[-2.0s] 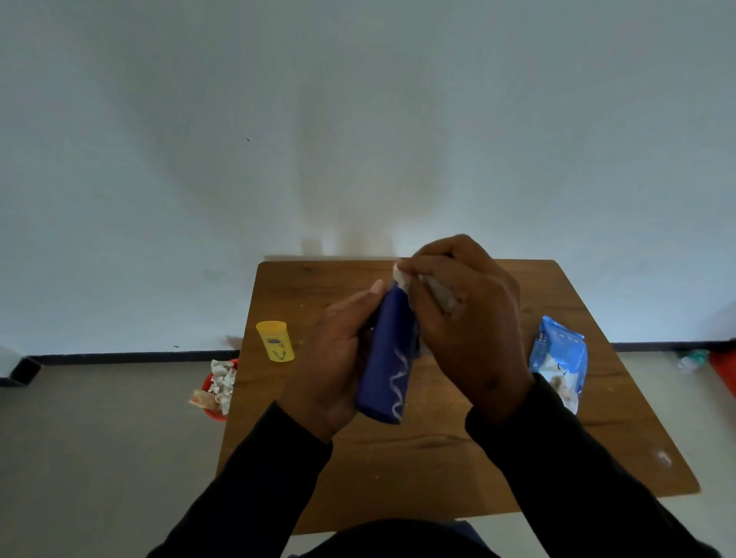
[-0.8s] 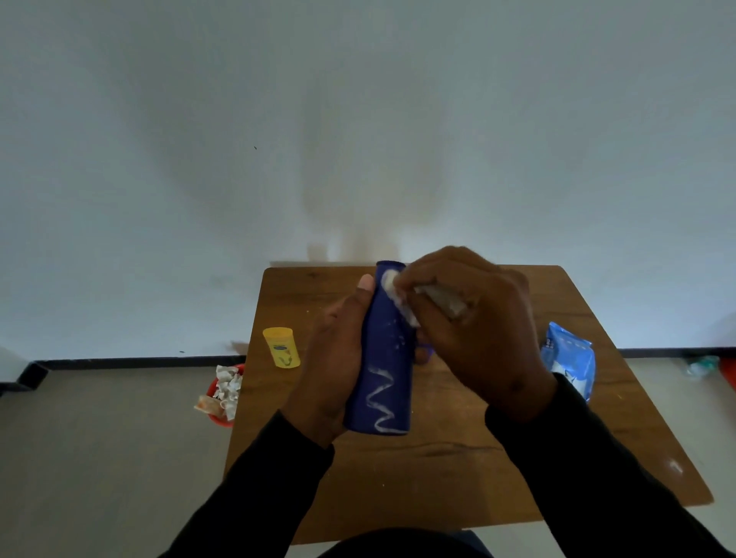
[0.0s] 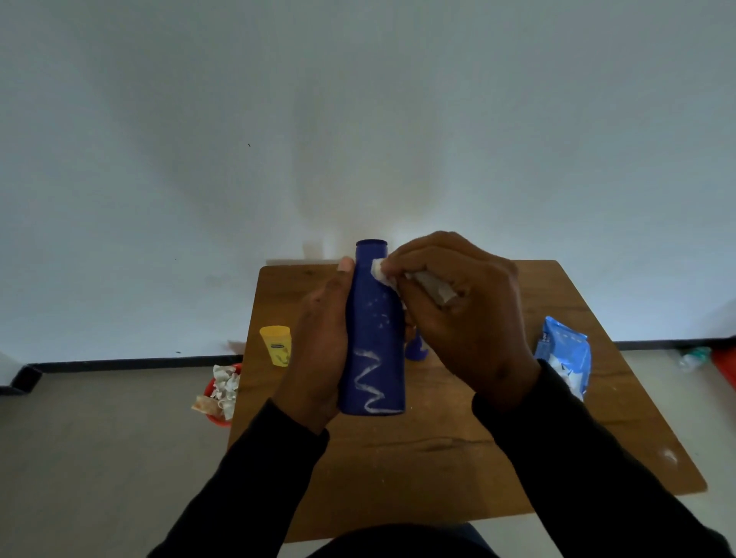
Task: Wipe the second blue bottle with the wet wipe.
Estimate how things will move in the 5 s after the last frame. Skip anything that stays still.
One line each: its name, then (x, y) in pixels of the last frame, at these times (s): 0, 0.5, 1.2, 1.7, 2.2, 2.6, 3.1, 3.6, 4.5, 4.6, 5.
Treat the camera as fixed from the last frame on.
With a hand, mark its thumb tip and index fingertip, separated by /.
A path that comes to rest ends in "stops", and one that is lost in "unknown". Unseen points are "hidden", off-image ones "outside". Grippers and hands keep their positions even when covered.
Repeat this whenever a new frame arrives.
dark blue plastic bottle: (373, 330) (379, 322) (461, 287) (517, 273) (562, 269) (578, 280) (579, 296) (612, 297) (579, 283) (584, 286) (570, 282)
white wet wipe: (412, 280) (415, 275) (467, 209) (586, 239) (588, 270) (621, 278) (664, 256) (647, 270) (646, 271) (644, 274) (633, 271)
left hand: (349, 269)/(381, 284) (355, 259)/(387, 275) (441, 228)/(470, 256) (497, 209)/(524, 230) (540, 214)/(581, 226) (568, 219)/(581, 235) (555, 232)/(614, 254) (579, 233)/(639, 245) (575, 214)/(578, 223) (578, 215)/(586, 225) (562, 214)/(566, 223)
right hand: (393, 270)/(394, 266) (403, 261)/(400, 257) (486, 211)/(477, 207) (555, 220)/(551, 216) (577, 261)/(571, 255) (609, 250)/(600, 243) (664, 234)/(660, 220) (629, 254)/(631, 247) (635, 264)/(620, 260) (633, 265)/(614, 259) (619, 260)/(616, 259)

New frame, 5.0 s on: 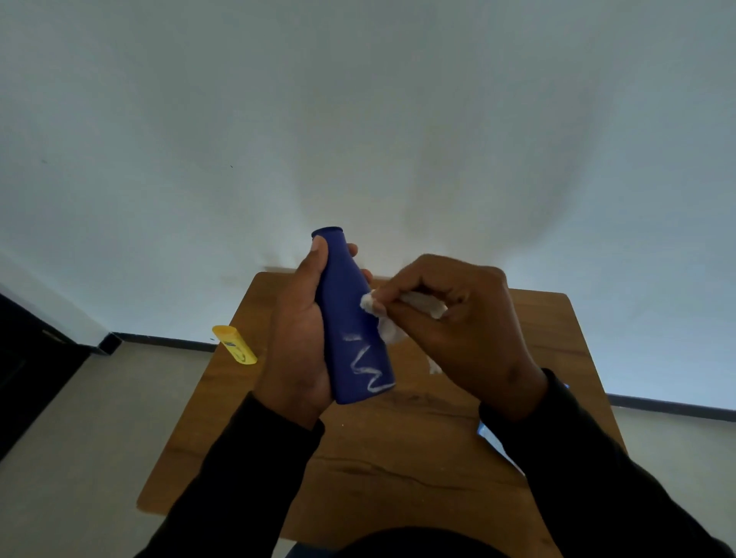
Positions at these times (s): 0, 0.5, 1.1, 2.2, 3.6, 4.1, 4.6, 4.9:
white wet wipe: (397, 313) (375, 339) (368, 326) (371, 338) (403, 331) (401, 336) (384, 367) (386, 375)
left hand: (326, 248)/(365, 256) (318, 246)/(355, 253) (320, 250)/(356, 275) (314, 262)/(358, 264) (323, 261)/(367, 265) (318, 256)/(358, 259) (320, 264)/(357, 267) (313, 267)/(348, 264)
right hand: (377, 299)/(381, 298) (358, 323)/(358, 319) (342, 312)/(348, 309) (356, 322)/(355, 317) (383, 317)/(384, 310) (381, 325)/(380, 320) (361, 358)/(359, 350) (361, 364)/(358, 358)

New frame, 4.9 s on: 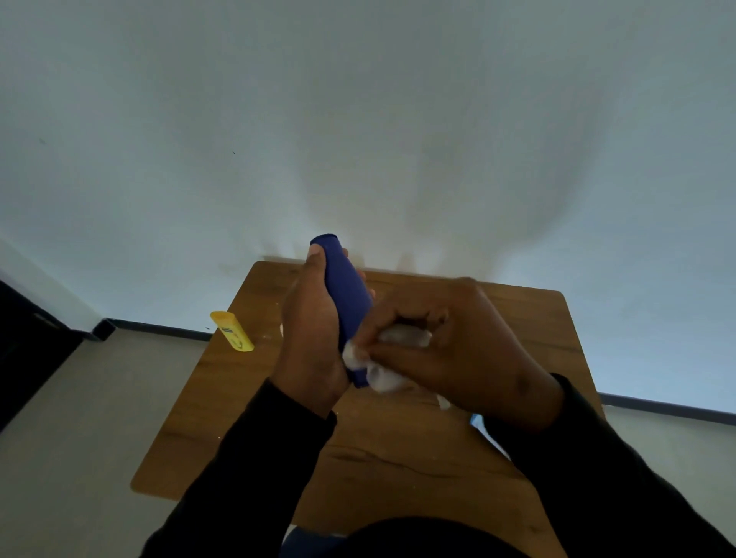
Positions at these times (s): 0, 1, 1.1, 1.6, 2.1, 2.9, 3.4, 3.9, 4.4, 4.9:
dark blue plastic bottle: (348, 308) (347, 313) (356, 317) (350, 327) (380, 339) (377, 328) (365, 318) (359, 317) (354, 304) (359, 309)
white wet wipe: (389, 354) (407, 369) (393, 350) (395, 371) (416, 297) (397, 312) (383, 322) (393, 333) (406, 340) (393, 364)
left hand: (318, 249)/(352, 249) (315, 250)/(360, 255) (329, 255)/(372, 274) (319, 259)/(353, 269) (395, 278)/(402, 297) (357, 276)/(394, 291) (340, 261)/(389, 290) (334, 266)/(375, 285) (331, 285)/(358, 290) (332, 288)/(363, 295)
right hand: (364, 343)/(361, 337) (386, 348)/(387, 340) (376, 333)/(378, 327) (380, 361)/(375, 352) (407, 272)/(409, 268) (388, 295)/(388, 292) (373, 311)/(373, 305) (376, 318)/(380, 312) (405, 314)/(410, 311) (382, 335)/(384, 329)

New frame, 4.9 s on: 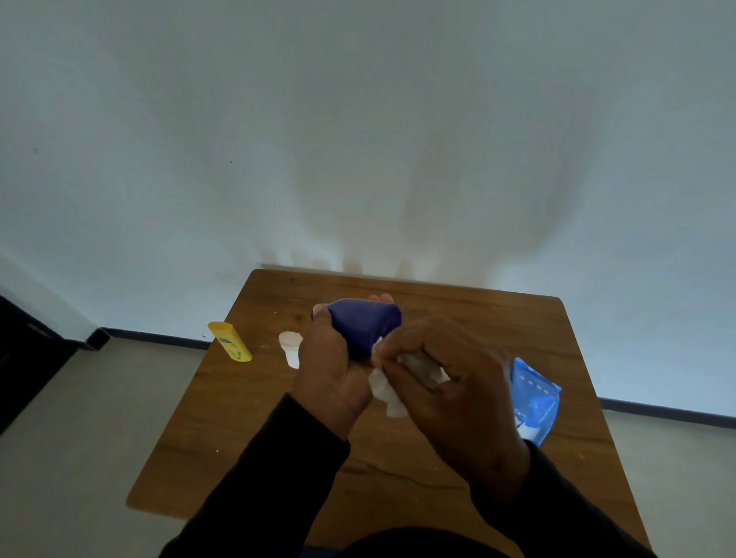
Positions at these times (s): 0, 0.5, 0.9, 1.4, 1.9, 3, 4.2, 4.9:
dark blue plastic bottle: (360, 321) (360, 319) (358, 319) (367, 337) (384, 342) (377, 354) (396, 362) (392, 361)
white wet wipe: (397, 380) (399, 370) (395, 370) (444, 319) (455, 313) (435, 338) (437, 310) (435, 339)
left hand: (333, 300)/(364, 307) (333, 298)/(367, 307) (332, 297)/(364, 305) (386, 308)/(379, 304) (420, 355)/(414, 332) (416, 359)/(409, 349) (425, 365)/(423, 352) (423, 365)/(412, 347)
right hand: (386, 350)/(388, 345) (392, 341)/(396, 339) (389, 350)/(393, 347) (434, 308)/(442, 279) (455, 286)/(454, 274) (420, 330)/(428, 310) (405, 307)/(408, 297) (411, 331)/(420, 319)

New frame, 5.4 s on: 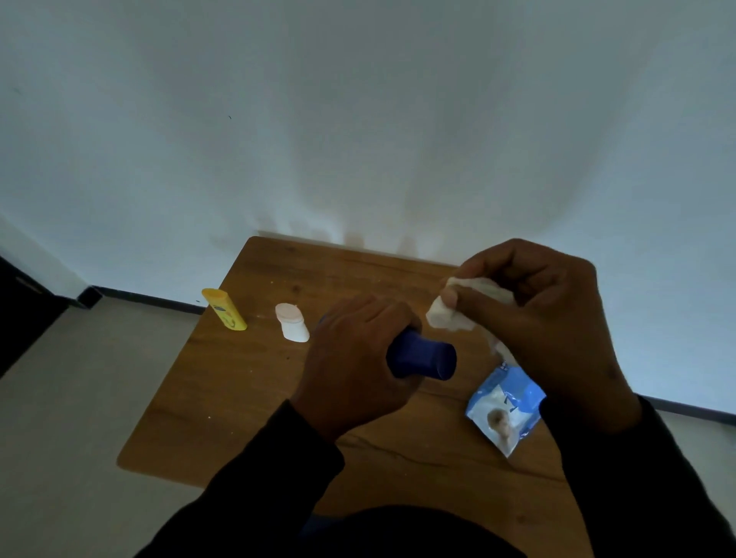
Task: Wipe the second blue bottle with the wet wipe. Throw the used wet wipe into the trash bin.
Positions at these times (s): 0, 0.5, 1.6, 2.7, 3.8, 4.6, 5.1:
dark blue plastic bottle: (412, 356) (376, 332) (375, 316) (406, 345) (421, 351) stops
white wet wipe: (466, 305) (420, 335) (453, 334) (417, 373) (434, 369) (325, 278) (78, 252)
left hand: (433, 360)/(414, 332) (425, 317)/(398, 288) (370, 264)/(356, 272) (425, 335)/(413, 316) (432, 341)/(409, 312) (327, 293)/(320, 270) (77, 254)/(91, 250)
right hand: (446, 295)/(458, 282) (408, 319)/(412, 301) (446, 329)/(437, 293) (406, 376)/(412, 338) (431, 359)/(445, 344) (334, 260)/(330, 255) (95, 257)/(90, 242)

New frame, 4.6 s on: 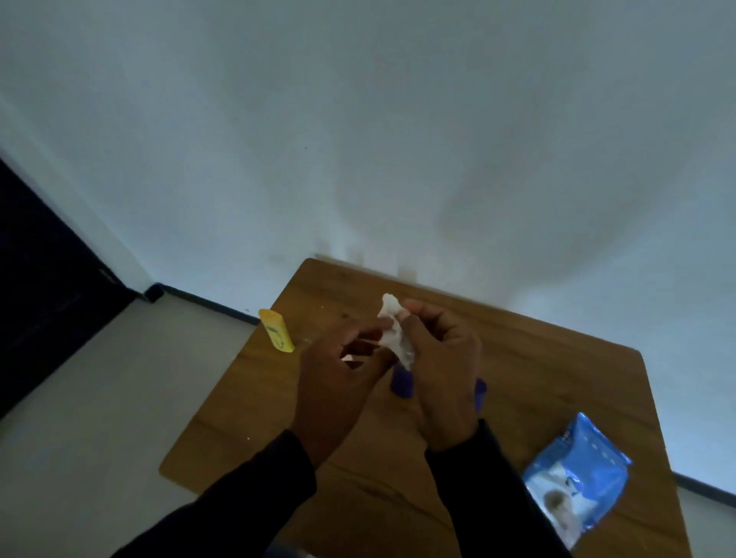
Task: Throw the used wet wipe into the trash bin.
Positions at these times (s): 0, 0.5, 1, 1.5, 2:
white wet wipe: (394, 330) (163, 270) (124, 266) (131, 257) (153, 276)
left hand: (395, 345)/(390, 321) (163, 272)/(174, 268) (126, 266)/(127, 262) (122, 261)/(123, 256) (126, 278)/(126, 272)
right hand: (405, 311)/(401, 305) (177, 276)/(175, 261) (117, 268)/(122, 256) (130, 258)/(131, 252) (190, 277)/(210, 261)

